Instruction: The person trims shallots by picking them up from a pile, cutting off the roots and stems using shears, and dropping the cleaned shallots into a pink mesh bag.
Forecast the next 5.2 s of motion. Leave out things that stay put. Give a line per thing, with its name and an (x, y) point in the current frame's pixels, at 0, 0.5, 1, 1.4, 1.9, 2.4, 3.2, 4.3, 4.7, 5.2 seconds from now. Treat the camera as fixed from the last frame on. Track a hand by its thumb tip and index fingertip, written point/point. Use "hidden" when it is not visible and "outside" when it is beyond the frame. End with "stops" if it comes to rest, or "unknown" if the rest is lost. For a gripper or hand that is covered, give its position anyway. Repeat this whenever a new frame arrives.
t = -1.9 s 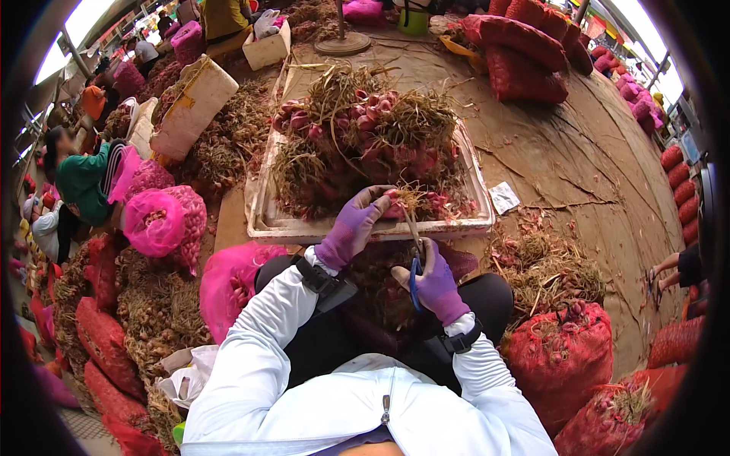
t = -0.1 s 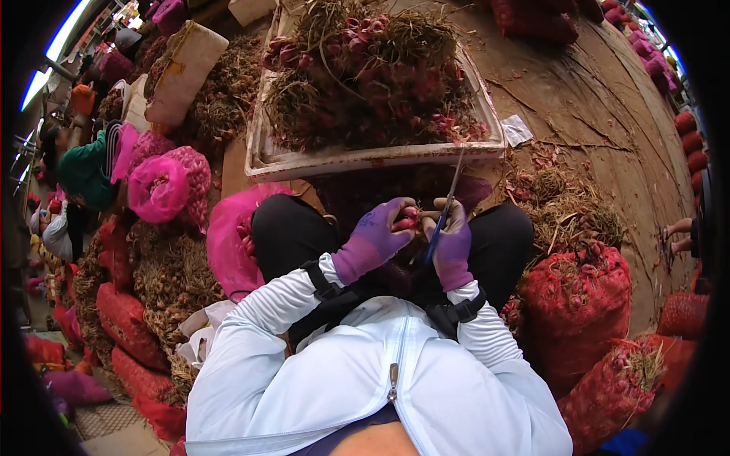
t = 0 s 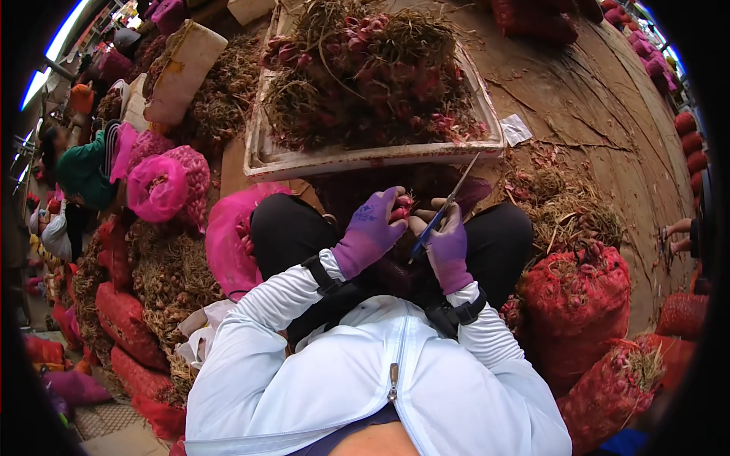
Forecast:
blue-handled shears: (444, 209) (448, 212) (433, 220) (442, 214) (450, 209) (455, 201) (447, 214) (449, 209) (427, 213) (413, 234)
small red shallot cluster: (401, 209) (406, 211) (410, 216) (415, 220) (419, 216) (407, 218) (407, 231) (402, 207) (406, 228) (404, 200)
left hand: (408, 226)/(407, 195) (409, 227)/(408, 199) (414, 216)/(420, 211) (417, 221)/(423, 213) (416, 230)/(421, 196) (405, 233)/(413, 201) (404, 195)/(416, 210) (402, 187)/(407, 191) (411, 207)/(417, 213) (394, 186)/(404, 184)
right hand: (416, 219)/(431, 204) (422, 222)/(439, 202) (421, 232)/(429, 209) (429, 220)/(438, 202) (431, 215)/(442, 197) (425, 214)/(438, 194) (419, 231)/(428, 211) (422, 223)/(438, 205) (419, 216)/(432, 196) (401, 242)/(408, 216)

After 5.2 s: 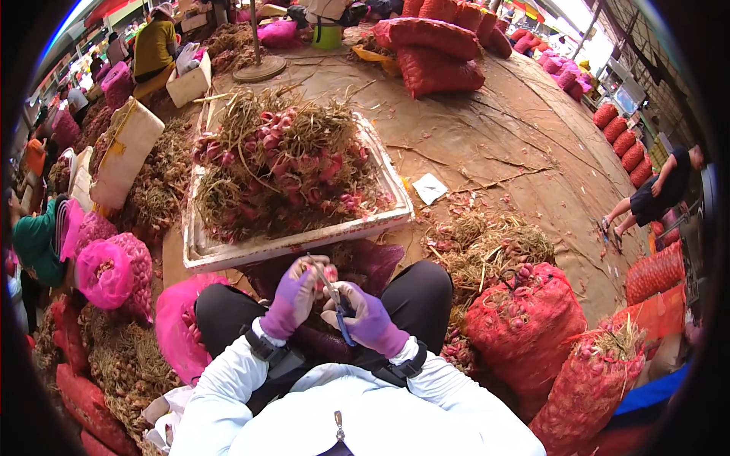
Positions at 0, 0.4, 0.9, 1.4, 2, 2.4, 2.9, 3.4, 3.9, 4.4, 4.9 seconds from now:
blue-handled shears: (338, 303) (355, 283) (354, 290) (363, 281) (373, 268) (361, 280) (363, 277) (379, 276) (369, 283) (377, 278) (367, 284)
small red shallot cluster: (326, 275) (316, 257) (317, 264) (321, 266) (333, 284) (338, 288) (341, 288) (349, 281) (344, 290) (349, 290) (346, 303)
left hand: (315, 265)/(324, 261) (295, 239)/(317, 239) (301, 244)/(321, 247) (306, 255)/(318, 252) (332, 281)/(332, 269) (337, 295)/(332, 268) (334, 297)/(338, 270) (316, 272)/(326, 265) (328, 293)/(333, 281) (341, 299)/(344, 278) (344, 308)/(347, 296)
right hand: (329, 312)/(331, 288) (341, 305)/(355, 273) (340, 306)/(353, 283) (336, 294)/(354, 270) (353, 281)/(362, 261) (350, 284)/(357, 267) (347, 286)/(354, 268) (351, 291)/(366, 266) (341, 303)/(352, 274) (358, 291)/(366, 271) (350, 303)/(353, 280)

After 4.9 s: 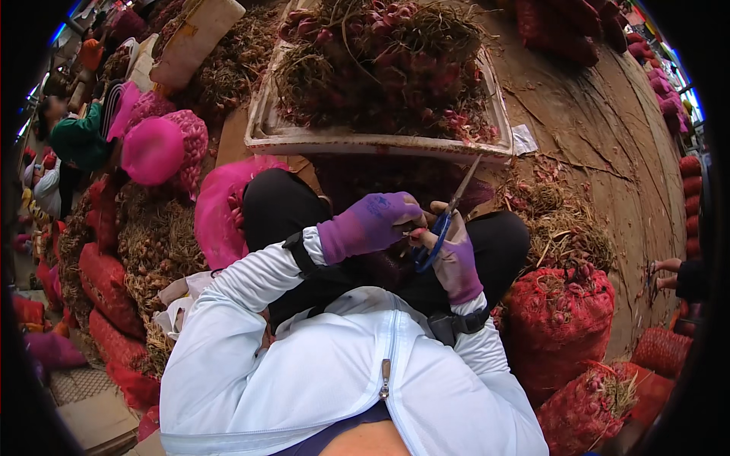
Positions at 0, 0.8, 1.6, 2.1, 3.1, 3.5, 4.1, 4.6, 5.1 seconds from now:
blue-handled shears: (447, 215) (458, 213) (460, 215) (451, 215) (491, 215) (420, 237) (414, 236) (461, 214) (438, 205)
small red shallot cluster: (417, 229) (420, 216) (428, 225) (415, 223) (398, 222) (385, 204) (379, 207) (277, 152) hidden
left hand: (414, 234)/(422, 222) (404, 194)/(403, 176) (392, 175)/(392, 165) (419, 240)/(425, 213) (399, 238)/(398, 221) (386, 206)/(393, 217) (388, 209)/(381, 222) (282, 148)/(293, 154) (236, 204)/(240, 207)
right hand: (424, 230)/(433, 206) (428, 224)/(442, 200) (440, 225)/(449, 202) (427, 223)/(441, 204) (458, 213)/(472, 201) (399, 251)/(413, 226) (392, 251)/(413, 228) (440, 213)/(447, 209) (420, 204)/(434, 192)

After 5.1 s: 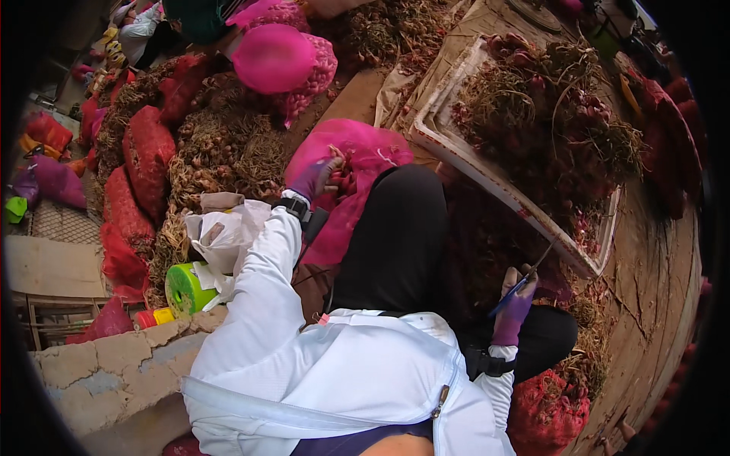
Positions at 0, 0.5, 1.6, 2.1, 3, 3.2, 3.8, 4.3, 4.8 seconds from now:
blue-handled shears: (525, 278) (572, 295) (555, 283) (541, 291) (524, 303) (510, 293) (511, 292) (539, 292) (533, 301)
red shallot with dry roots: hidden hidden (542, 272) (518, 275) (523, 252) (524, 245) (525, 252) (519, 272) (511, 251)
left hand: (337, 161)/(337, 165) (520, 171)/(529, 148) (534, 279)/(539, 275) (522, 266)/(522, 266) (521, 268)/(543, 219) (515, 257)/(547, 202) (519, 262)/(552, 212) (530, 268)/(535, 260) (520, 246)/(518, 245)
right hand: (514, 270)/(527, 265) (564, 287)/(572, 282) (542, 275)/(558, 265) (526, 284)/(542, 272) (506, 300)/(521, 289) (483, 303)/(513, 287) (496, 291)/(502, 293) (526, 285)/(533, 276) (513, 294)/(539, 286)

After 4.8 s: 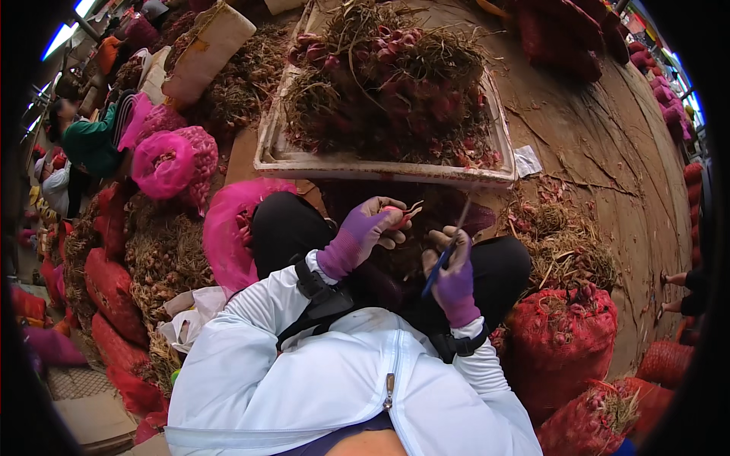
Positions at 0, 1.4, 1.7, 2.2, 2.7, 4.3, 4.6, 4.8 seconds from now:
blue-handled shears: (451, 246) (448, 246) (425, 252) (421, 258) (428, 247) (433, 213) (422, 211) (456, 197)
red shallot with dry roots: (395, 217) (411, 227) (406, 216) (403, 218) (402, 211) hidden hidden hidden
left hand: (396, 207)/(401, 207) (421, 241)/(422, 221) (414, 233)/(413, 208) (412, 236)/(414, 217) (410, 228)/(413, 207) (312, 131)/(317, 118) (363, 133)/(368, 126) (360, 108)/(363, 93)
right hand: (424, 253)/(448, 230) (426, 253)/(432, 235) (402, 273)/(429, 242) (405, 276)/(420, 254) (406, 270)/(426, 239) (410, 224)/(421, 200) (401, 225)/(414, 200) (434, 202)/(437, 189)

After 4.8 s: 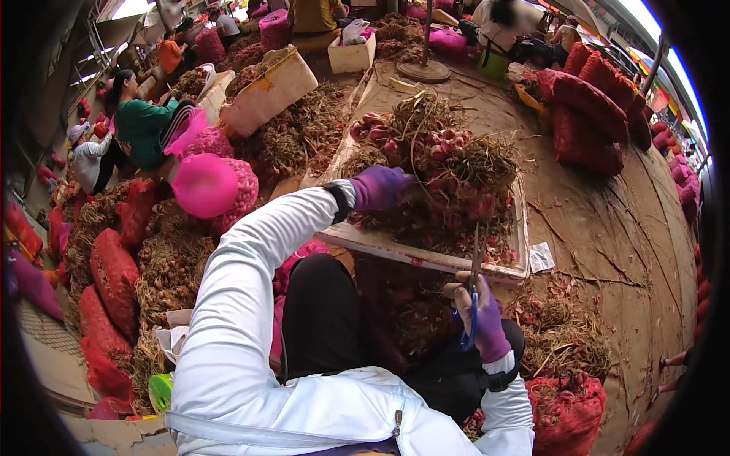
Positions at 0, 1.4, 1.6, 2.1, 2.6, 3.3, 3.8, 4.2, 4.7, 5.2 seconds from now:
blue-handled shears: (473, 287) (401, 177) (392, 162) (436, 230) (472, 283) (462, 296) (463, 299) (465, 305) stops
shallot bunch with dry stems: hidden (375, 122) (371, 127) (392, 191) (436, 282) (434, 294) (434, 301) (437, 303) (432, 301) (434, 314)
left hand: (405, 194)/(411, 181) (382, 115)/(383, 112) (376, 122)/(378, 122) (382, 204)/(392, 181) (437, 292)/(442, 276) (431, 304)/(436, 286) (428, 309)/(435, 292) (431, 312)/(440, 295) (426, 289)/(441, 289) (430, 301)/(441, 298)
right hand: (455, 289)/(458, 278) (398, 155)/(389, 175) (393, 139)/(383, 160) (432, 223)/(415, 233) (450, 291)/(462, 276) (441, 304)/(460, 286) (438, 308)/(455, 290) (443, 306)/(458, 293) (448, 307)/(460, 297) (448, 311)/(460, 296)

